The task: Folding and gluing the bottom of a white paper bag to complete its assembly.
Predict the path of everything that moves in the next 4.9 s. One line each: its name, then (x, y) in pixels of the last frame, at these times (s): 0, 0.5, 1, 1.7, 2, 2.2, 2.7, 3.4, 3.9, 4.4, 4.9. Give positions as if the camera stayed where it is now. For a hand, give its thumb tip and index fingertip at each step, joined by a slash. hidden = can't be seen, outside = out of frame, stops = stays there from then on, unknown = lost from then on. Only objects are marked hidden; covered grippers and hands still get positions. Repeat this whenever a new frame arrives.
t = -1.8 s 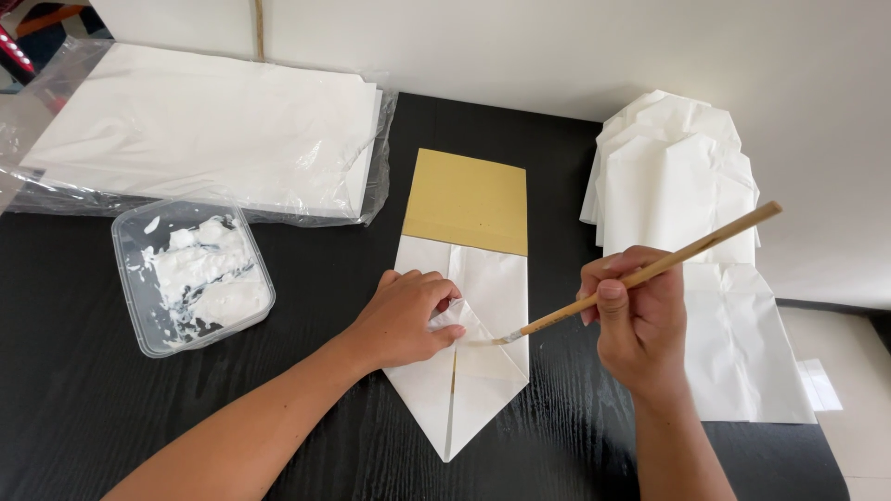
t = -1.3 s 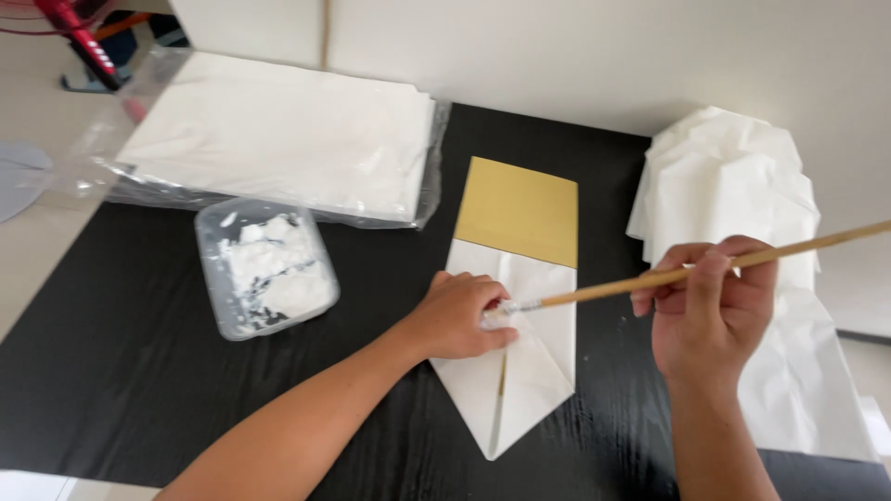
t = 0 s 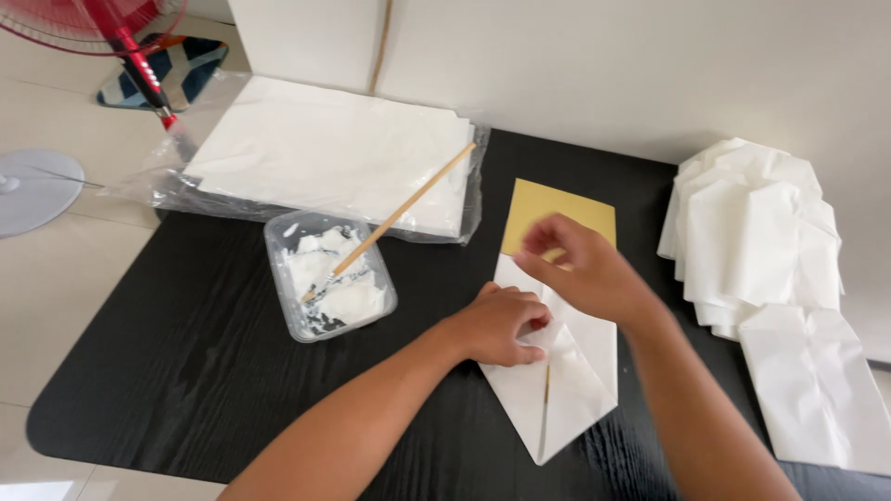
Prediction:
left hand: (544, 358)/(542, 330) (536, 363)/(532, 343) (531, 365)/(541, 341) (550, 354)/(549, 342) (545, 371)/(546, 345) (541, 384)/(546, 348) (550, 383)/(546, 350) (536, 368)/(542, 348) (539, 362)/(543, 353) (547, 361)/(536, 357) (528, 327)/(531, 320)
right hand: (513, 262)/(525, 246) (572, 379)/(568, 350) (582, 378)/(575, 357) (576, 368)/(568, 362) (570, 374)/(571, 359) (567, 375)/(571, 358) (567, 366)/(571, 359) (582, 368)/(579, 352) (582, 359)/(585, 342) (592, 348)/(588, 337) (580, 313)/(580, 303)

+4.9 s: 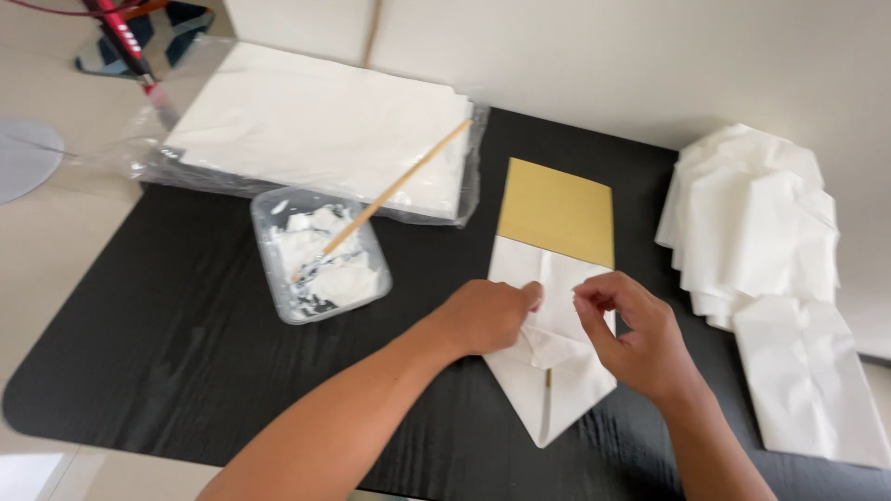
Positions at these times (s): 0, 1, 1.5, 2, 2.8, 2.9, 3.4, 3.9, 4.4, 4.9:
white paper bag with yellow cardboard insert: (551, 292) (575, 310) (568, 347) (558, 380) (539, 351) (531, 340) (542, 327) (536, 320) (531, 301) (529, 294)
left hand: (522, 315)/(525, 308) outside/(533, 403) outside/(522, 443) outside/(521, 500) (519, 446)/(512, 445) (518, 436)/(510, 429) (515, 405)/(501, 407) (498, 436)/(507, 412) (521, 446)/(516, 399) (502, 429)/(507, 428)
right hand: (576, 303)/(576, 292) (533, 479)/(557, 404) outside/(533, 459) outside/(528, 491) (557, 464)/(557, 461) (555, 449)/(560, 446) (545, 409)/(582, 439) (565, 440)/(581, 440) (485, 231)/(482, 234) (406, 167)/(406, 176)

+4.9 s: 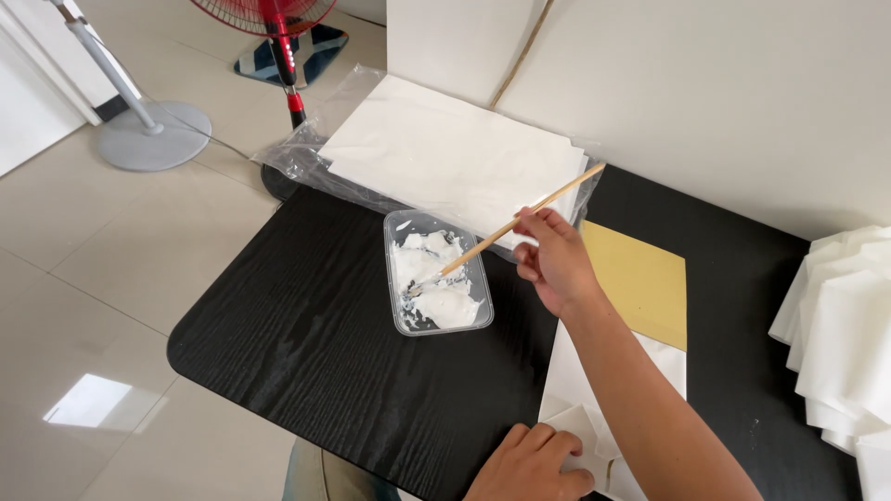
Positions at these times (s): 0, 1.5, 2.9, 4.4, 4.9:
wooden glue brush: (504, 230) (704, 267) (750, 413) (746, 412) (768, 418)
left hand: (566, 484)/(570, 484) (582, 490)/(565, 459) (580, 484)/(563, 423) stops
right hand: (524, 212)/(522, 220) (733, 262)/(730, 241) (742, 408)/(745, 396) (739, 405)/(744, 404) (764, 408)/(767, 406)

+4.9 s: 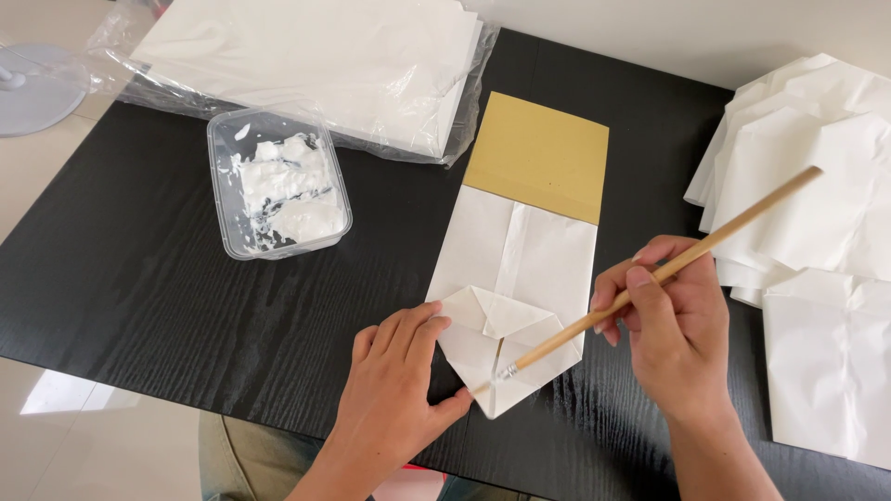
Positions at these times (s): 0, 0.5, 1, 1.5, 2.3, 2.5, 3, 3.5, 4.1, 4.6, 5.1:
wooden glue brush: (646, 283) (643, 287) (650, 291) (658, 280) (666, 283) (656, 284) (649, 277) (660, 274) (662, 276) (680, 262) (387, 122)
left hand: (466, 389)/(445, 325) (480, 402)/(446, 322) (482, 410)/(447, 325) (488, 411)/(447, 324) (494, 414)/(448, 324) (493, 412)/(450, 325) (502, 415)/(449, 325) (499, 412)/(448, 324) (499, 413)/(449, 326) (497, 412)/(452, 332) (490, 416)/(447, 321)
right hand: (640, 273)/(643, 269) (633, 279)/(636, 277) (643, 281)/(641, 278) (640, 268)/(650, 268) (644, 265)/(658, 272) (630, 270)/(645, 271) (624, 267)/(637, 266) (620, 277)/(635, 271) (610, 274)/(644, 283) (696, 244)/(699, 245) (334, 154)/(341, 142)

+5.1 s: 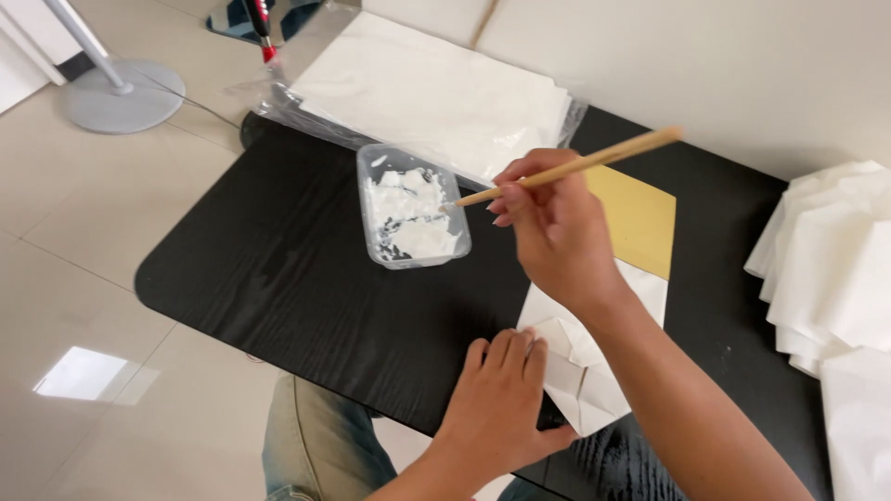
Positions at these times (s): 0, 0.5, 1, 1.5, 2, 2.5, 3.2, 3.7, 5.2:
wooden glue brush: (560, 171) (549, 157) (752, 260) (804, 431) (793, 463) outside outside outside outside
left hand: (572, 434)/(541, 342) (574, 436)/(541, 345) (566, 434)/(536, 347) (558, 433)/(545, 350) (565, 432)/(553, 355) stops
right hand: (511, 189)/(518, 181) (509, 168)/(519, 162) (767, 243)/(764, 243) (814, 428)/(822, 420) (790, 465)/(806, 452) outside outside outside outside

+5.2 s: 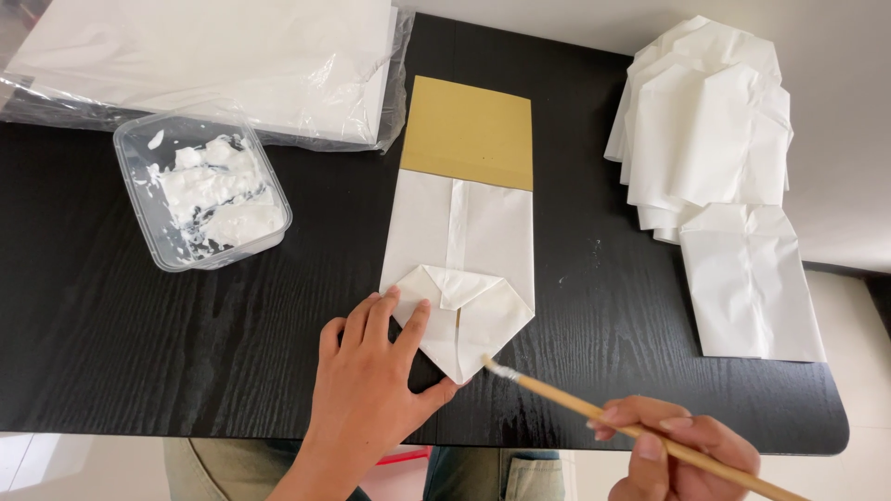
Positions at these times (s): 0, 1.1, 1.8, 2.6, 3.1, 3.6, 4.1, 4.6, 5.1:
wooden glue brush: (661, 444) (672, 443) (670, 416) (671, 410) (666, 415) (661, 410) (659, 411) (662, 412) (544, 142)
right hand: (657, 427)/(680, 426) (659, 426)/(681, 421) (658, 407)/(673, 397) (663, 404)/(680, 395) (652, 405)/(665, 397) (652, 401)/(667, 393) (658, 404)/(676, 393) (657, 405)/(674, 396) (493, 150)/(511, 150)

